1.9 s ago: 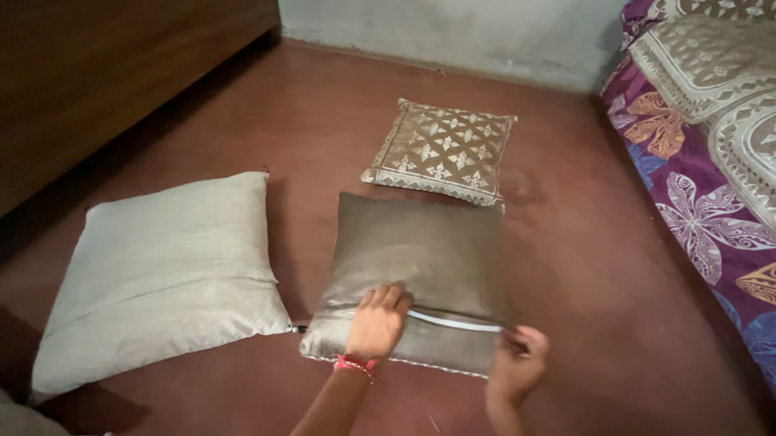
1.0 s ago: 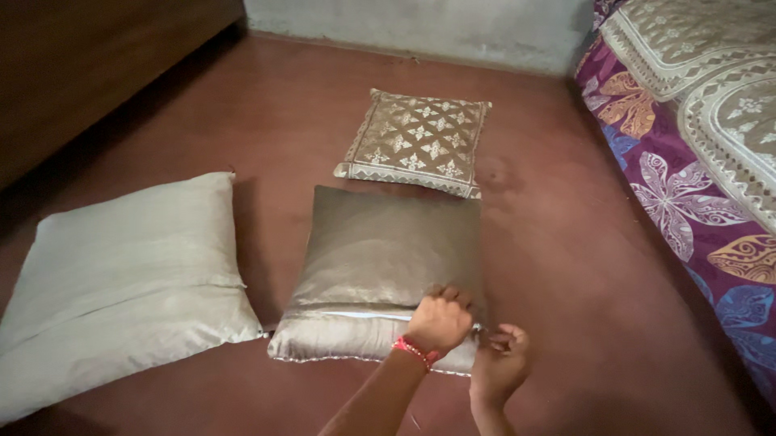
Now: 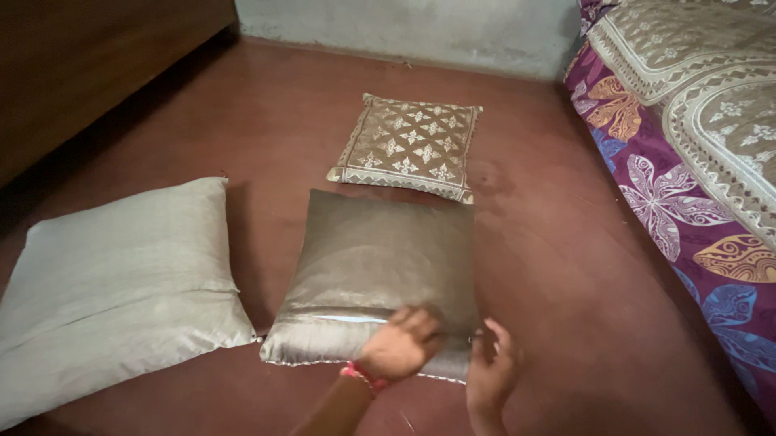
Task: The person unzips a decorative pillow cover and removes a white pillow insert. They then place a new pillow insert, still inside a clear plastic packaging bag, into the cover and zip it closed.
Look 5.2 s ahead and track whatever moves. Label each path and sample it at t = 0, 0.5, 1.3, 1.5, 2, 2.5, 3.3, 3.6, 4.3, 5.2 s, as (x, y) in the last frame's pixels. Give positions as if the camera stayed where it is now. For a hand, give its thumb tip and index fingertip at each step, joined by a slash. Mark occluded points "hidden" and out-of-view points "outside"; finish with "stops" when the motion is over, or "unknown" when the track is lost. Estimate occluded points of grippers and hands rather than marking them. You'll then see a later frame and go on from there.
brown patterned cushion with plain satin back: (378, 282) (383, 283) (384, 276) (393, 266) (407, 215) (412, 254) (406, 279) (406, 274) (408, 279) (382, 211)
left hand: (429, 349)/(440, 336) (382, 302)/(364, 262) (328, 290)/(305, 307) (336, 262)/(332, 273) (350, 227)/(320, 212) (327, 274)/(320, 275) (396, 277)/(384, 248) (390, 284)/(377, 254) (325, 276)/(309, 285) (350, 210)/(319, 198)
right hand: (479, 333)/(490, 321) (381, 299)/(396, 265) (349, 375)/(356, 288) (371, 336)/(386, 261) (459, 245)/(460, 237) (487, 285)/(473, 278) (401, 271)/(417, 240) (396, 282)/(409, 248) (438, 235)/(462, 226) (445, 246)/(467, 233)

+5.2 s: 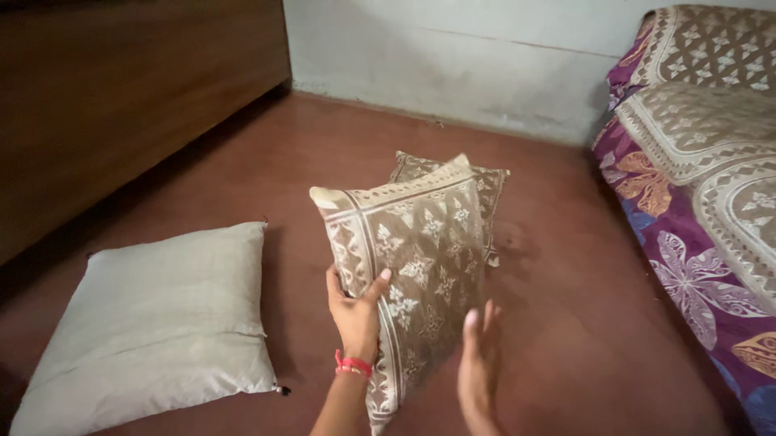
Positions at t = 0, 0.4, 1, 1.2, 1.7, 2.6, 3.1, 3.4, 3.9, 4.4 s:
brown patterned cushion with plain satin back: (415, 276) (460, 285) (491, 273) (465, 289) (461, 291) (458, 274) (458, 269) (471, 268) (458, 289) (454, 278)
left hand: (385, 274)/(356, 259) (383, 324)/(393, 304) (443, 263)/(437, 243) (425, 234)/(410, 218) (398, 252)/(396, 241) (371, 234)/(395, 230) (392, 225)/(408, 227) (381, 228)/(399, 214) (431, 236)/(419, 223) (453, 244)/(416, 227)
right hand: (475, 317)/(496, 302) (522, 274)/(494, 270) (536, 262)/(494, 255) (534, 260)/(491, 255) (527, 256)/(485, 253) (516, 253)/(478, 253) (533, 238)/(490, 239) (537, 241)/(495, 242) (536, 245)/(495, 248) (484, 240)/(459, 243)

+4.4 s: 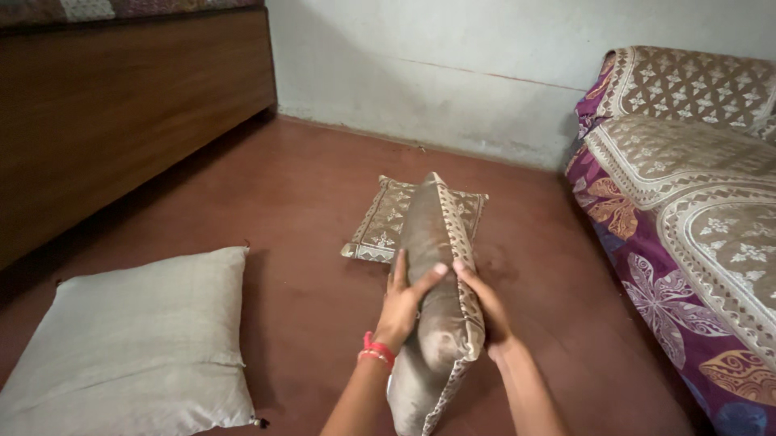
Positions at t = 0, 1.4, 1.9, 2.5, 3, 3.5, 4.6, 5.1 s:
brown patterned cushion with plain satin back: (436, 303) (445, 294) (450, 307) (470, 334) (471, 339) (455, 321) (474, 308) (492, 296)
left hand: (435, 269)/(400, 251) (481, 347)/(454, 281) (449, 262)/(415, 218) (469, 298)/(461, 254) (374, 271)/(389, 234) (377, 232)/(369, 220) (478, 231)/(449, 206) (402, 284)/(401, 247)
right hand: (466, 265)/(442, 268) (498, 278)/(496, 279) (515, 322)/(516, 300) (562, 283)/(568, 283) (593, 298)/(594, 284) (596, 300)/(600, 287) (495, 239)/(505, 224) (574, 236)/(581, 230)

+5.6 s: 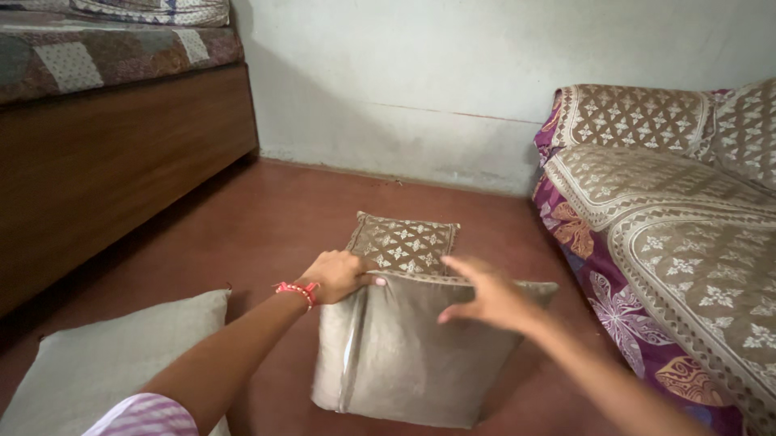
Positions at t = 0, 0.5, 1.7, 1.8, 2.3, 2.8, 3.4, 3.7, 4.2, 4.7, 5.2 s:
brown patterned cushion with plain satin back: (418, 345) (441, 354) (413, 340) (413, 340) (418, 333) (418, 339) (411, 351) (412, 353) (416, 347) (398, 333) (400, 316)
left hand: (383, 281)/(375, 273) (384, 282)/(381, 254) (416, 212)/(409, 240) (417, 218)/(415, 228) (390, 336)/(380, 265) (368, 321)/(368, 272) (381, 327)/(380, 290) (343, 342)/(372, 284) (347, 281)/(343, 274) (380, 210)/(376, 220) (370, 287)/(380, 246)
right hand: (439, 320)/(444, 256) (424, 301)/(444, 291) (420, 247)/(422, 259) (426, 240)/(423, 248) (481, 229)/(480, 232) (516, 240)/(514, 234) (404, 349)/(410, 271) (408, 350)/(417, 284) (401, 336)/(404, 262) (391, 301)/(404, 256) (430, 285)/(443, 251)

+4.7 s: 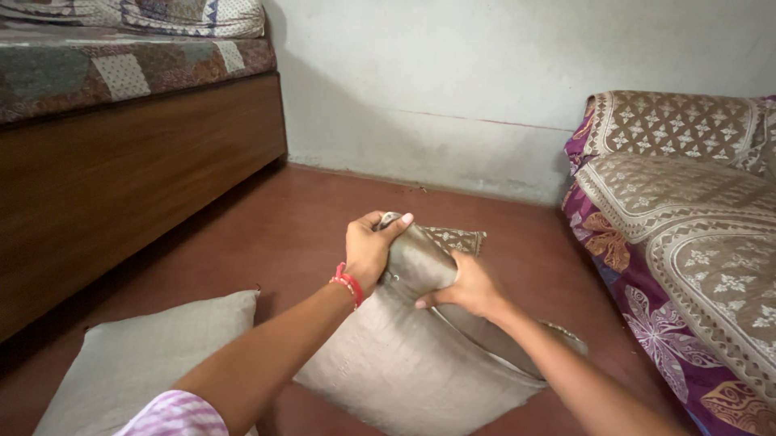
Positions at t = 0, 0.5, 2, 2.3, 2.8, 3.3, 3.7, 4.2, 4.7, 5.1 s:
brown patterned cushion with plain satin back: (424, 339) (426, 323) (422, 331) (422, 331) (420, 333) (435, 330) (444, 336) (448, 337) (413, 342) (412, 345)
left hand: (409, 216)/(404, 226) (398, 292)/(407, 252) (333, 261)/(325, 255) (343, 243)/(343, 247) (399, 202)/(398, 223) (409, 280)/(394, 257) (398, 220)/(408, 243) (418, 269)/(405, 270) (440, 265)/(434, 261) (397, 293)/(394, 274)
right hand: (418, 307)/(430, 262) (456, 293)/(469, 259) (531, 280)/(526, 281) (486, 295)/(495, 269) (429, 311)/(445, 251) (450, 308)/(469, 254) (462, 313)/(466, 269) (475, 314)/(479, 267) (446, 276)/(448, 253) (460, 280)/(467, 279)

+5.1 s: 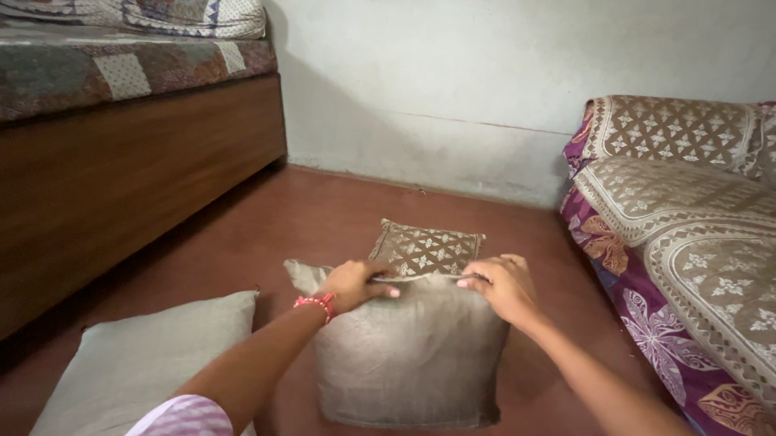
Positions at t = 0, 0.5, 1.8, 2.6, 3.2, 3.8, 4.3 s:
brown patterned cushion with plain satin back: (410, 346) (416, 355) (445, 358) (446, 358) (458, 285) (459, 274) (521, 251)
left hand: (396, 295)/(392, 276) (418, 286)/(411, 285) (395, 263)/(388, 264) (361, 268)/(357, 254) (400, 283)/(389, 299) (424, 227)/(466, 230) (499, 238)/(535, 257)
right hand: (458, 282)/(466, 281) (430, 302)/(440, 281) (439, 292)/(453, 290) (461, 317)/(466, 311) (491, 258)/(497, 259) (513, 261)/(493, 225) (551, 214)/(550, 173)

